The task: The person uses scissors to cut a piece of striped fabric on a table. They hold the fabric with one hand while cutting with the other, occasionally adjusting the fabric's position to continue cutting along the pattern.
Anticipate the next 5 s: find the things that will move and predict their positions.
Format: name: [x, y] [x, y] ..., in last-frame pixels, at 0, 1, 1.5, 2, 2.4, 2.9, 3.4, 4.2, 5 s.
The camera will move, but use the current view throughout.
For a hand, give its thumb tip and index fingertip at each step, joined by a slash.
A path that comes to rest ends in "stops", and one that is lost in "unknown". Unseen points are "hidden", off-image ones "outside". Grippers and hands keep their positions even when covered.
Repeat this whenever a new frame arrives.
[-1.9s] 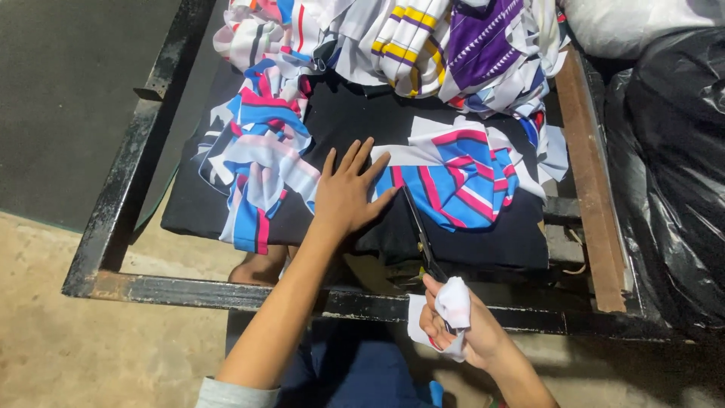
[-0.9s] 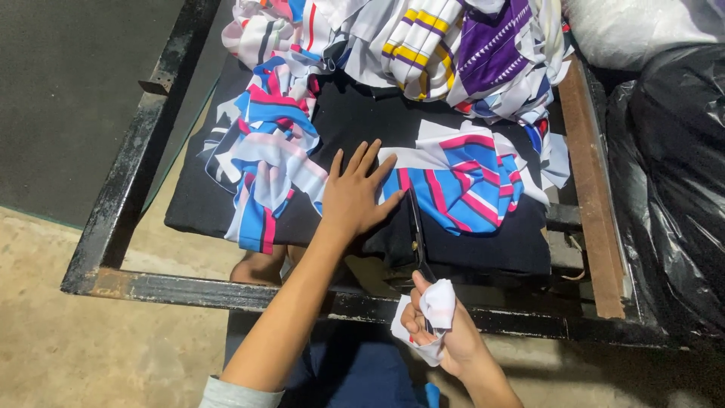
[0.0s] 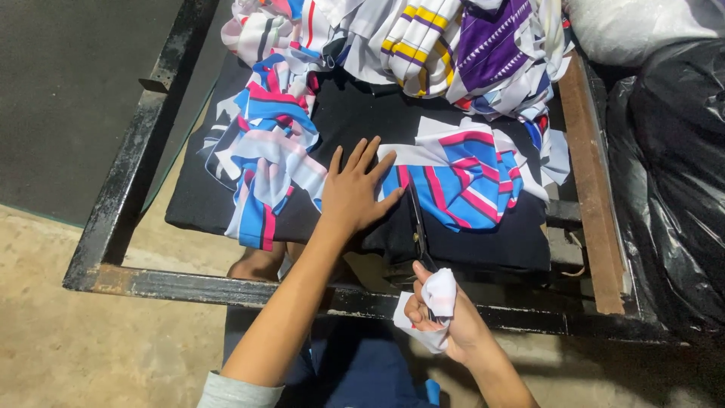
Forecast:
black scissors with cloth-wrapped handle: [421, 246] [421, 240] [421, 235] [419, 222] [420, 224] [417, 222] [415, 217] [415, 215] [415, 211]
right hand: [417, 267]/[436, 304] [415, 261]/[431, 295] [410, 254]/[420, 298] [410, 243]/[421, 276] [416, 244]/[433, 281] [411, 241]/[429, 277] [408, 232]/[421, 268] [406, 232]/[420, 267] [405, 219]/[419, 255]

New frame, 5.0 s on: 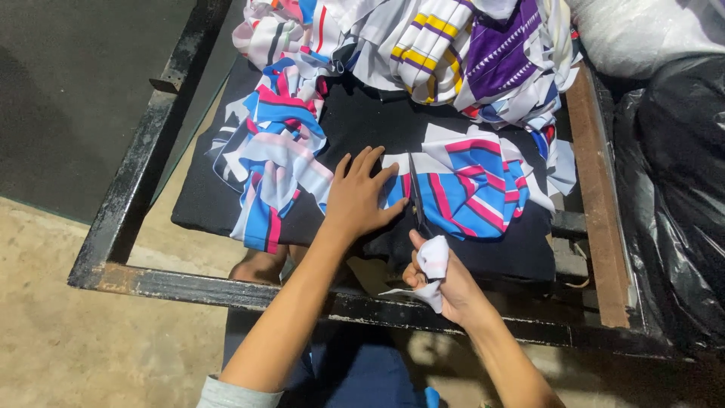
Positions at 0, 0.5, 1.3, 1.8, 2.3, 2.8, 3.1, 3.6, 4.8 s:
black scissors with cloth-wrapped handle: [421, 219] [420, 214] [422, 210] [457, 230] [528, 225] [529, 227] [528, 227] [530, 228] [574, 244]
blue, pink and white striped fabric panel: [468, 184] [469, 184] [472, 184] [481, 182] [454, 159] [453, 157] [385, 134] [399, 146] [464, 188]
striped fabric offcut strip: [317, 184] [317, 184] [317, 185] [318, 146] [322, 162] [326, 177] stops
left hand: [404, 203]/[396, 168] [404, 202]/[397, 168] [405, 201]/[398, 169] [353, 160]/[359, 129] [386, 124]/[365, 92] [466, 215]/[462, 175] [373, 127]/[347, 96] [443, 228]/[445, 184] [552, 190]/[555, 167]
right hand: [411, 227]/[425, 263] [412, 224]/[427, 260] [410, 226]/[425, 259] [449, 286]/[476, 304] [493, 264]/[480, 298] [492, 262]/[490, 289] [491, 262]/[493, 292] [492, 259]/[498, 286] [517, 265]/[507, 286]

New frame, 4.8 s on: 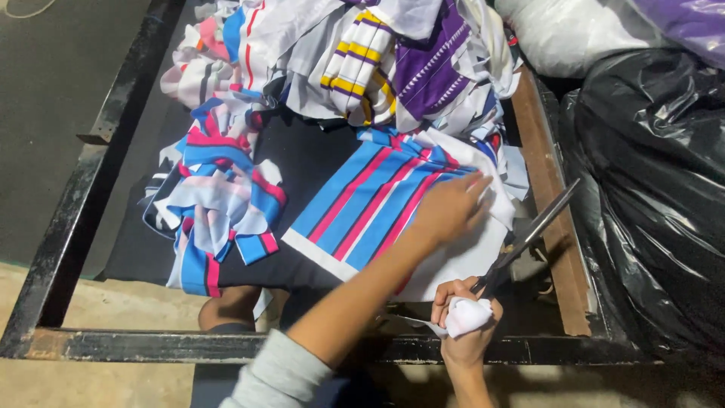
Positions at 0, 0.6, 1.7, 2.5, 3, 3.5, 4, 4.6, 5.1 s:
black scissors with cloth-wrapped handle: [509, 258] [484, 249] [485, 237] [414, 288] [364, 313] [363, 308] stops
blue, pink and white striped fabric panel: [402, 210] [362, 221] [406, 171] [382, 189] [386, 189] stops
left hand: [489, 202]/[491, 177] [337, 245]/[328, 206] [439, 154]/[425, 124] [319, 247]/[321, 235] [326, 239]/[327, 239] [329, 241]/[331, 236] [327, 240]/[331, 237] [333, 243]/[336, 236] [334, 246]/[336, 239]
right hand: [456, 285]/[449, 309] [445, 283]/[442, 297] [435, 275]/[438, 295] [443, 358]/[432, 346] [375, 343]/[380, 388] [371, 340]/[381, 381] [365, 339]/[383, 378] [362, 342]/[374, 384] [360, 344]/[371, 387]

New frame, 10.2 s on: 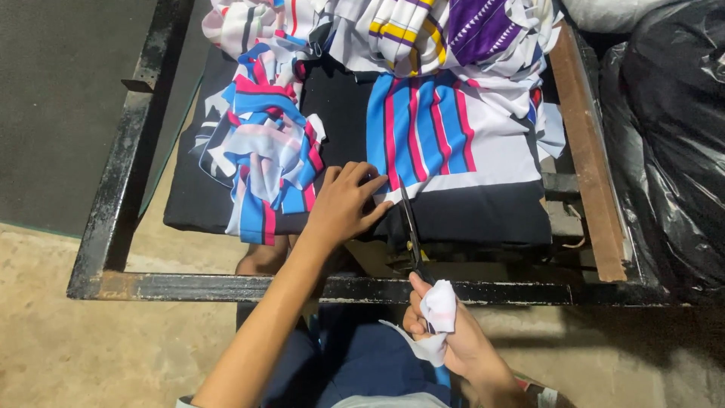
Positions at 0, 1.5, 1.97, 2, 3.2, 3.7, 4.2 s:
black scissors with cloth-wrapped handle: [415, 247] [412, 242] [416, 246] [416, 249] [457, 281] [431, 273] [416, 246]
left hand: [389, 202]/[385, 178] [390, 202]/[385, 178] [387, 198]/[386, 183] [385, 196]/[385, 183] [396, 183]/[377, 186] [388, 186]/[389, 180] [390, 190]/[390, 185]
right hand: [415, 277]/[434, 318] [414, 273]/[436, 309] [425, 277]/[433, 318] [429, 280]/[434, 322] [490, 330]/[480, 358] [445, 308]/[448, 348] [429, 272]/[431, 313]

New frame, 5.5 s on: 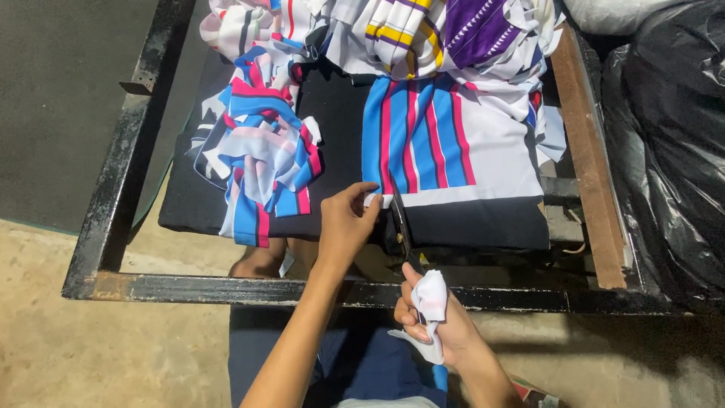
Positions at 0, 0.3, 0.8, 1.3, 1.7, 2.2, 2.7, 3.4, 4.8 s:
black scissors with cloth-wrapped handle: [404, 239] [406, 239] [404, 236] [404, 234] [404, 234] [402, 231] [402, 227] [401, 222] [426, 268]
left hand: [381, 196]/[379, 186] [380, 198]/[379, 188] [381, 198]/[380, 188] [381, 198]/[381, 188] [381, 198]/[381, 190] [380, 199]/[381, 189] [380, 199]/[381, 190] [378, 200]/[381, 192] [357, 196]/[355, 182]
right hand: [409, 267]/[422, 308] [416, 266]/[422, 308] [411, 262]/[421, 304] [410, 261]/[419, 302] [411, 260]/[422, 303] [411, 255]/[420, 299] [406, 252]/[417, 294] [408, 244]/[416, 287] [451, 312]/[453, 348]

